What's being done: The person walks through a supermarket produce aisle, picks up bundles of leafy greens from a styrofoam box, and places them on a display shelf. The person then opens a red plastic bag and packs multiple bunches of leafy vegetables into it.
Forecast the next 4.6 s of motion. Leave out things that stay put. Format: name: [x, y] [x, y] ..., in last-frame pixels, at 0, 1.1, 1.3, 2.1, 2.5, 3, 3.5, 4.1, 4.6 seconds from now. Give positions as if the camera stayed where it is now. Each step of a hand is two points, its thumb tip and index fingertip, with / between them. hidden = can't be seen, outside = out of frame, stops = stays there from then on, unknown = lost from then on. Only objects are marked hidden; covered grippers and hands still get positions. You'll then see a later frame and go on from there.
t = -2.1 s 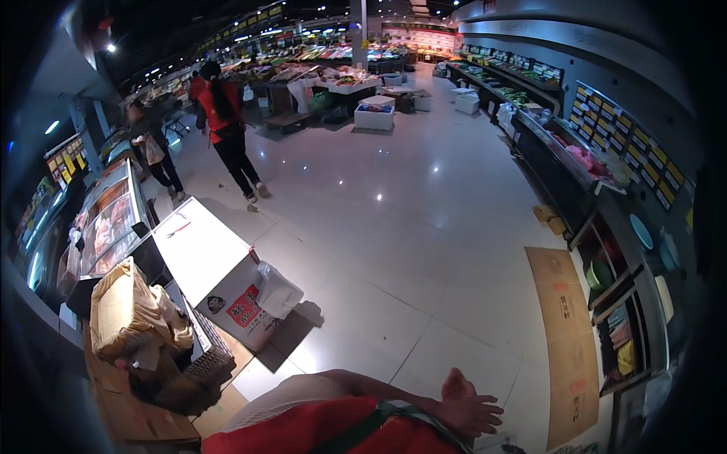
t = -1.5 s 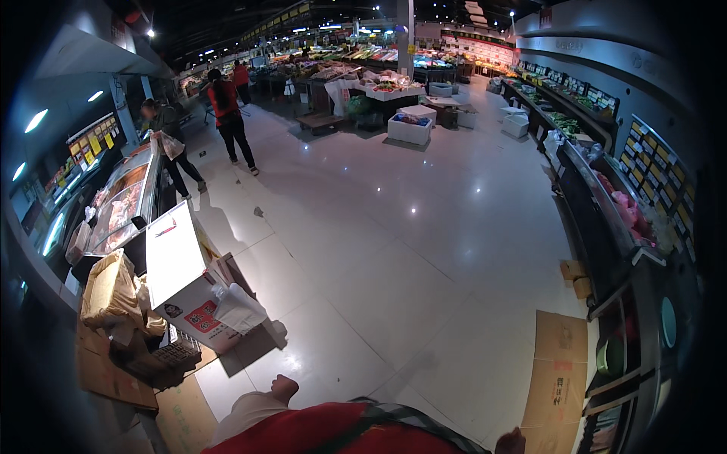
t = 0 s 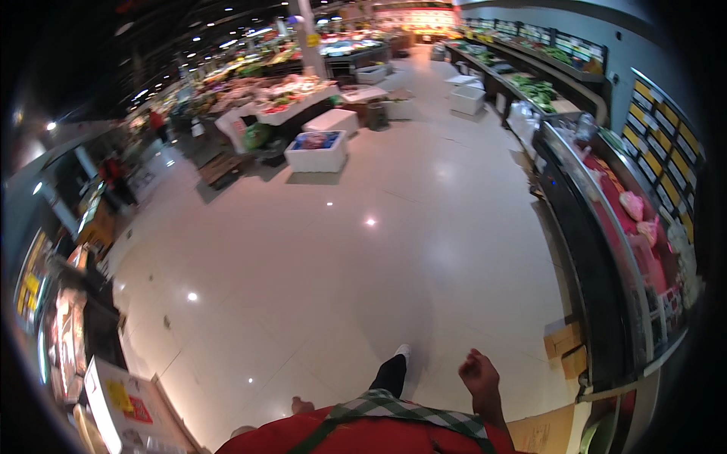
bundle of long-leaf lettuce: hidden hidden hidden hidden hidden [460, 101] [460, 101] [458, 117] [459, 95]
left hand: [310, 402]/[299, 397] [386, 246]/[377, 244] [382, 234]/[375, 233] [505, 112]/[509, 109] [488, 96]/[489, 94] [464, 97]/[463, 97] [445, 97]/[442, 99] [452, 95]/[451, 97] [462, 93]/[461, 100]
right hand: [475, 355]/[475, 350] [506, 192]/[505, 192] [504, 173]/[503, 172] [489, 117]/[489, 118] [483, 97]/[481, 98] [492, 105]/[492, 108] [473, 94]/[477, 95] [467, 122]/[467, 120] [464, 95]/[462, 101]

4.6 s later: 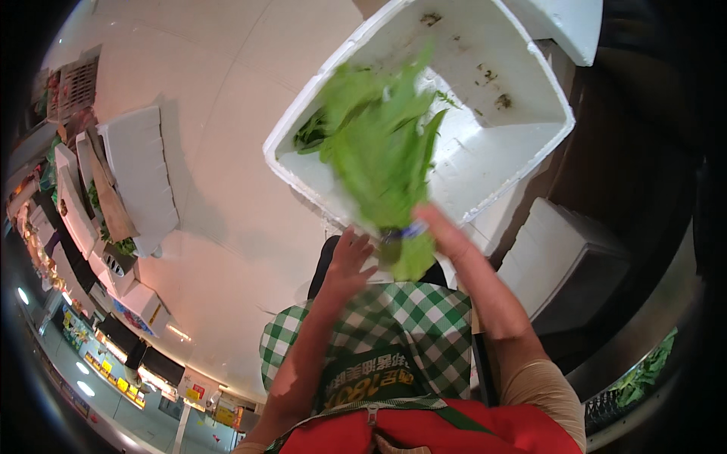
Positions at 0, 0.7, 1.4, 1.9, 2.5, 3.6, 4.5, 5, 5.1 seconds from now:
bundle of long-leaf lettuce: [386, 165] [245, 249] outside outside [337, 340] [129, 345] [138, 335] [120, 228] [104, 197]
bundle of long-leaf lettuce: [316, 127] [375, 142] hidden outside [409, 338] [104, 325] [144, 308] [126, 231] [114, 196]
brown paper sheet: [109, 195] [109, 195] [109, 195] [109, 195] [109, 195] [109, 195] [140, 158] [69, 96] [56, 84]
left hand: [366, 272]/[359, 239] [259, 316]/[272, 279] outside outside [354, 395]/[340, 355] [122, 327]/[125, 308] [152, 316]/[161, 298] [117, 245]/[128, 232] [111, 244]/[119, 233]
right hand: [399, 217]/[386, 195] [413, 161]/[379, 172] outside outside [396, 380]/[417, 338] [112, 379]/[109, 381] [138, 147]/[146, 146] unknown

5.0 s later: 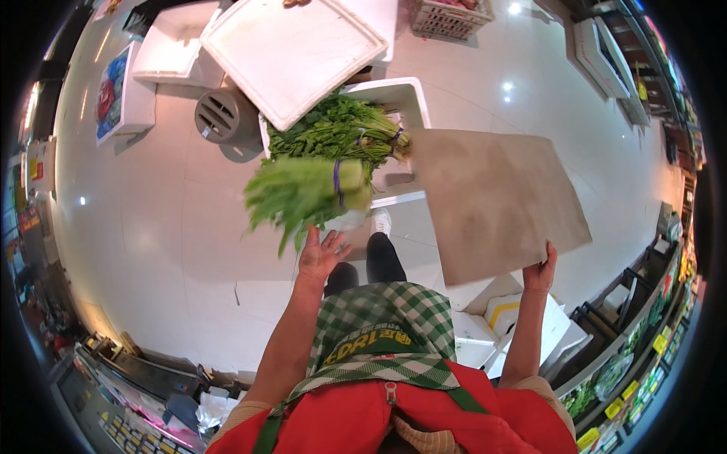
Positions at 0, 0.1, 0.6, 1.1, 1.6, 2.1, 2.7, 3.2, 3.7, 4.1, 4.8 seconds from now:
bundle of long-leaf lettuce: [304, 187] [334, 141] [334, 141] [334, 141] hidden hidden hidden hidden hidden hidden hidden
bundle of long-leaf lettuce: [312, 211] [349, 182] [349, 182] [349, 182] hidden hidden hidden hidden hidden hidden hidden
brown paper sheet: [498, 204] [526, 211] [397, 305] [374, 312] [371, 293] [425, 339] [495, 356] [505, 345] [479, 379] [468, 393] [470, 396]
white styrofoam box: [471, 338] [471, 338] [471, 338] [471, 338] [434, 334] [429, 388] [448, 407] [452, 390] [473, 408] stops
left hand: [311, 229]/[322, 228] [321, 233]/[330, 233] [343, 313]/[366, 309] [357, 300]/[361, 296] [376, 332]/[378, 321] [438, 355]/[437, 349] [515, 362]/[512, 357] [528, 367]/[523, 358] [487, 395]/[482, 387] [457, 418]/[449, 413] [465, 395]/[460, 386]
right hand: [549, 244]/[542, 235] [549, 261]/[545, 250] [373, 307]/[369, 297] [371, 362]/[371, 357] [380, 354]/[379, 352] [367, 394]/[368, 395] [387, 410]/[382, 406] [420, 407]/[416, 404] [448, 399]/[444, 385] [437, 417]/[439, 407] [439, 410]/[439, 407]

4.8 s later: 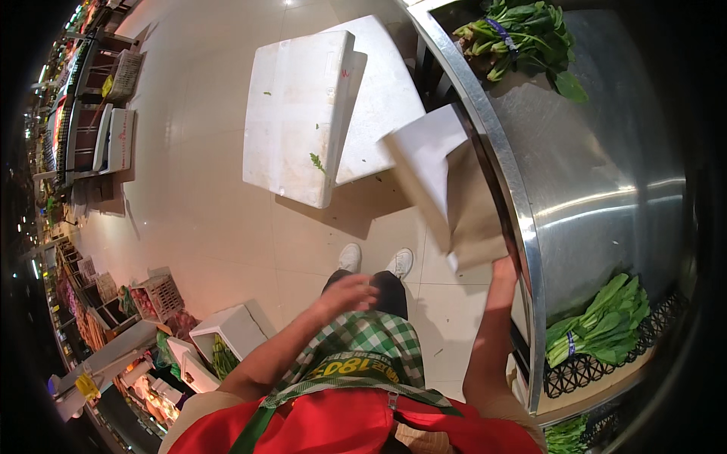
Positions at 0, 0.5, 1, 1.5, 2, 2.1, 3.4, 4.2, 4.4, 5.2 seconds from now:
styrofoam lid with leaf scraps: [295, 117] [298, 119] [317, 163] [439, 229] [545, 233] [531, 209] hidden hidden hidden hidden
plain white styrofoam lid: [375, 100] [375, 100] [375, 100] [375, 100] [364, 115] [363, 121] [532, 249] hidden hidden hidden
left hand: [365, 289]/[370, 279] [277, 197]/[292, 207] [297, 271]/[289, 256] [359, 311]/[363, 304] [319, 168]/[295, 165] [326, 162]/[309, 164] [391, 250]/[391, 222] [260, 187]/[260, 180] [282, 132]/[277, 124] [304, 100]/[312, 106]
right hand: [505, 236]/[507, 226] [417, 226]/[418, 219] [329, 271]/[343, 254] [448, 351]/[454, 334] [541, 289]/[537, 281] [501, 292]/[497, 289] [524, 314]/[522, 299] [418, 264]/[415, 260] [380, 208]/[380, 207] [359, 167]/[362, 167]

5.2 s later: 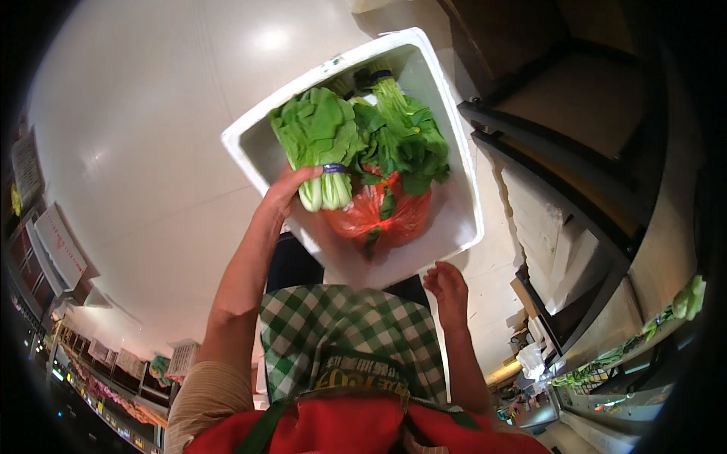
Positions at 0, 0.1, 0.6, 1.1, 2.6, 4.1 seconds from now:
bundle of white-stemmed bok choy: [318, 145] [303, 173] [479, 384] [537, 384] [548, 392] [603, 361]
left hand: [316, 169]/[318, 157] [289, 195]/[321, 183] [297, 428]/[448, 334] [518, 431]/[528, 381] [469, 346]/[468, 345] [513, 331]/[508, 328]
right hand: [441, 274]/[438, 264] [437, 273]/[431, 262] [500, 417]/[518, 384] [427, 398]/[475, 371] [540, 394]/[543, 385] [582, 346]/[581, 346]

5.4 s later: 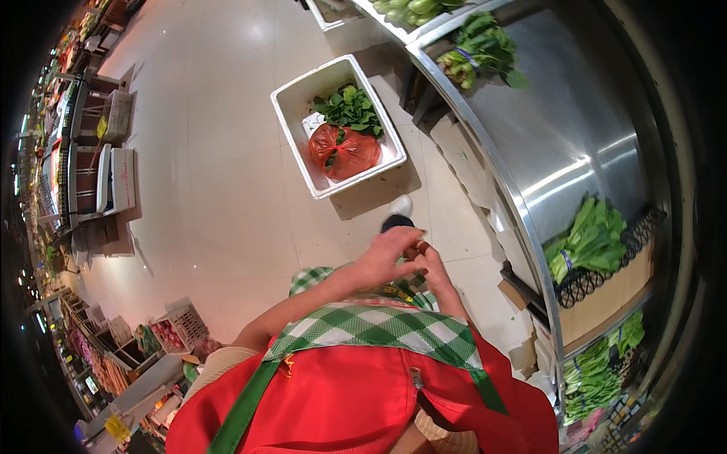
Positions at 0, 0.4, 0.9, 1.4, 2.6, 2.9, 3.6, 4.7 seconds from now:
bundle of choy sum: [338, 109] [338, 109] [338, 109] [336, 113] [292, 144] [269, 143] [260, 96] [331, 164]
bundle of choy sum: [359, 110] [359, 110] [359, 110] [364, 129] [326, 165] [311, 155] [297, 104] [351, 169]
bundle of choy sum: hidden hidden hidden hidden [331, 89] [370, 126] [292, 79] [384, 190]
left hand: [409, 255]/[412, 232] [290, 174]/[295, 175] [306, 111]/[311, 114] [341, 104]/[340, 113] [279, 163]/[303, 169] [269, 166]/[289, 170] [273, 131]/[296, 125] [329, 184]/[347, 192]
right hand: [415, 254]/[412, 249] [380, 183]/[379, 181] [354, 99]/[360, 97] [350, 105]/[361, 100] [317, 112]/[314, 110] [353, 121]/[364, 113] [302, 147]/[289, 113] [370, 224]/[387, 202]

